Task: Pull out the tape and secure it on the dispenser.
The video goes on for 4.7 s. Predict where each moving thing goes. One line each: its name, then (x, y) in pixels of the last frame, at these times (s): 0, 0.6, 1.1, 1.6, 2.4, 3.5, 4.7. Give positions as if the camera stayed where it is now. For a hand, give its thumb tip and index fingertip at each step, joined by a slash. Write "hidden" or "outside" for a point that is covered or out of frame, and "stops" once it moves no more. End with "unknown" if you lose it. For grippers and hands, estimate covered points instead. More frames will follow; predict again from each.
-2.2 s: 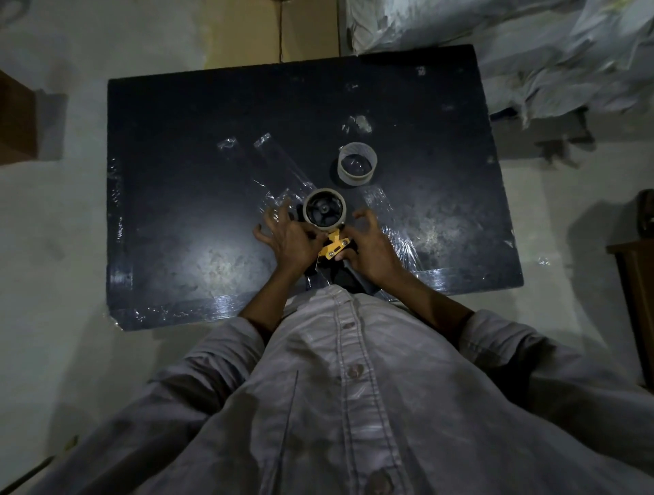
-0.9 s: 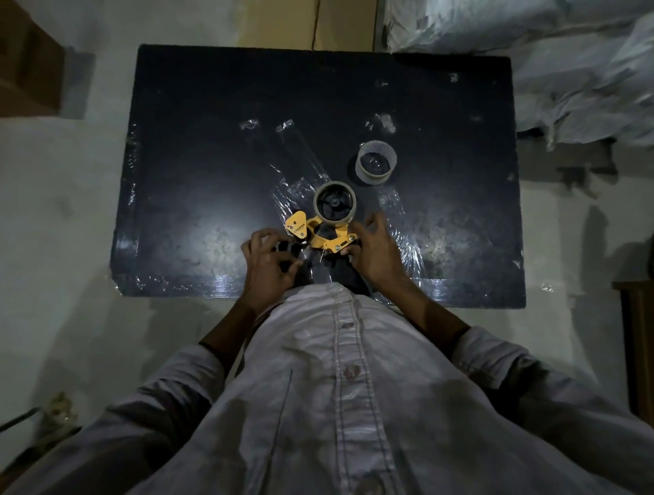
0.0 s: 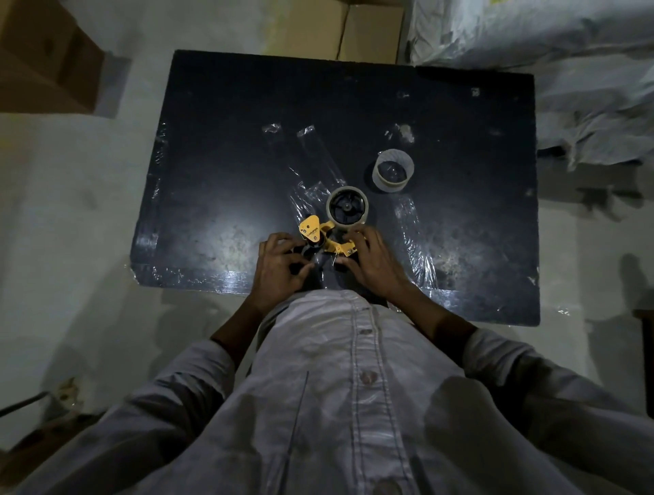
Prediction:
left hand: (312, 262)/(309, 260) (317, 269)/(315, 267) (317, 272)/(315, 269) (308, 273)/(307, 270) (294, 265)/(299, 266) (292, 240)/(309, 275) (298, 247)/(318, 263)
right hand: (338, 254)/(347, 233) (336, 260)/(355, 212) (328, 260)/(356, 219) (326, 260)/(351, 230) (325, 265)/(349, 234) (359, 232)/(369, 240) (369, 235)/(367, 255)

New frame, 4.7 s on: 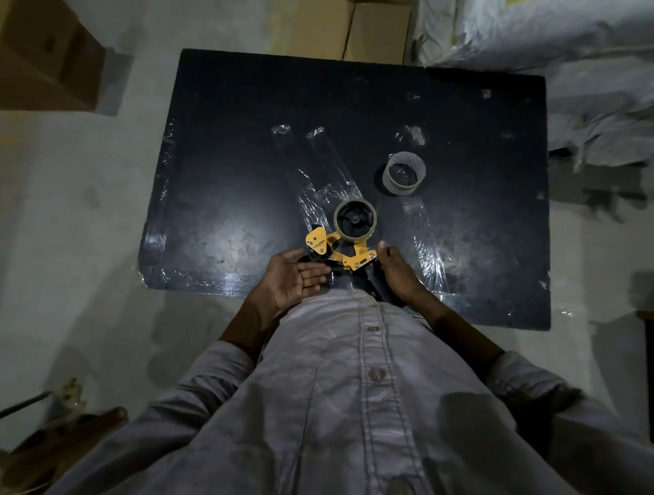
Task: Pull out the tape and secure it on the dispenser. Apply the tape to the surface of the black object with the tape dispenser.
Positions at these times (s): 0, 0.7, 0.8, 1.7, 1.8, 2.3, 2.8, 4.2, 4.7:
yellow and black tape dispenser with tape roll: (349, 245) (349, 244) (349, 244) (349, 235) (347, 231) (358, 226) (362, 224) (374, 246) (371, 248)
strip of clear tape: hidden hidden hidden hidden (317, 250) (324, 246) (326, 241) (331, 213) (328, 214)
left hand: (307, 250)/(327, 266) (315, 261)/(325, 263) (314, 262)/(325, 265) (308, 253)/(316, 255) (304, 249)/(311, 252) (308, 243)/(315, 244) (311, 240)/(312, 238) (322, 193)/(308, 198) (320, 192)/(300, 199)
right hand: (380, 238)/(377, 259) (380, 236)/(375, 257) (379, 236)/(373, 257) (367, 226)/(360, 266) (368, 224)/(359, 265) (383, 220)/(372, 260) (387, 216)/(377, 256) (386, 268)/(394, 285) (386, 265)/(388, 283)

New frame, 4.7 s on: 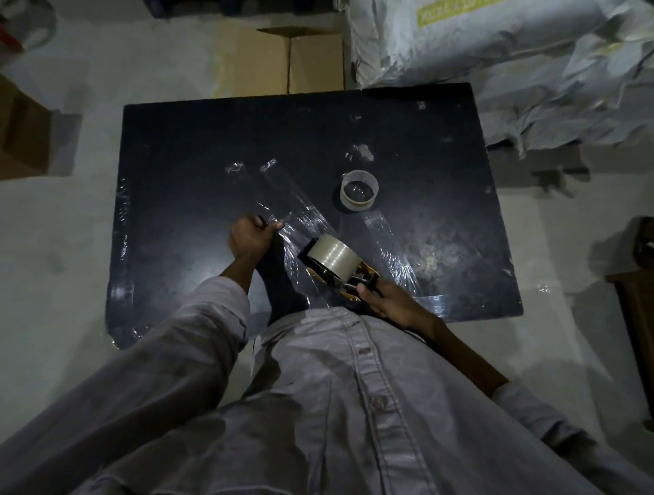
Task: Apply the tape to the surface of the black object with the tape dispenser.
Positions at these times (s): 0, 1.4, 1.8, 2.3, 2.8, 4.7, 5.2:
yellow and black tape dispenser with tape roll: (340, 267) (356, 282) (356, 282) (369, 291) (400, 312) (443, 360) (462, 378)
strip of clear tape: (293, 241) (310, 256) (310, 258) (316, 312) (344, 352) (389, 409) (380, 404)
left hand: (283, 220)/(264, 231) (289, 254)/(299, 226) (298, 265)/(305, 233) (312, 304)/(325, 267) (328, 311)/(341, 274) (341, 340)/(354, 304) (338, 352)/(351, 311)
right hand: (357, 281)/(363, 298) (367, 295)/(379, 314) (371, 297)/(381, 310) (386, 306)/(396, 323) (415, 328)/(424, 345) (451, 366)/(446, 392) unknown

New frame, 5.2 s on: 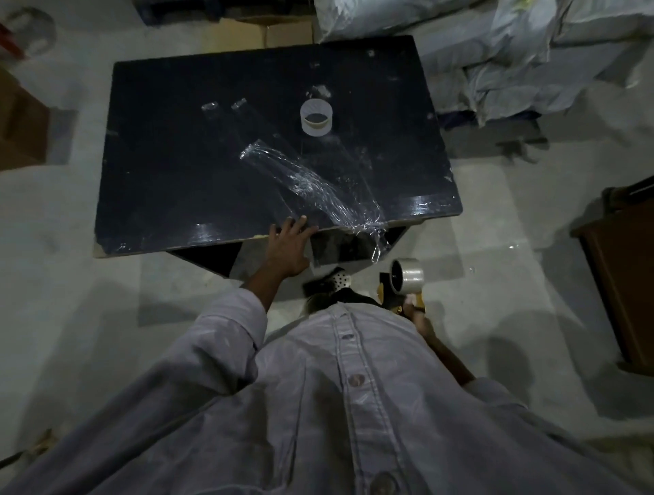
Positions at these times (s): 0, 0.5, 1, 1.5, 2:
yellow and black tape dispenser with tape roll: (408, 263) (424, 272) (364, 207) (318, 186) (303, 172)
left hand: (304, 257)/(314, 223) (314, 242)/(304, 216) (300, 232)/(286, 211) (274, 218)/(254, 192) (272, 195)/(253, 173)

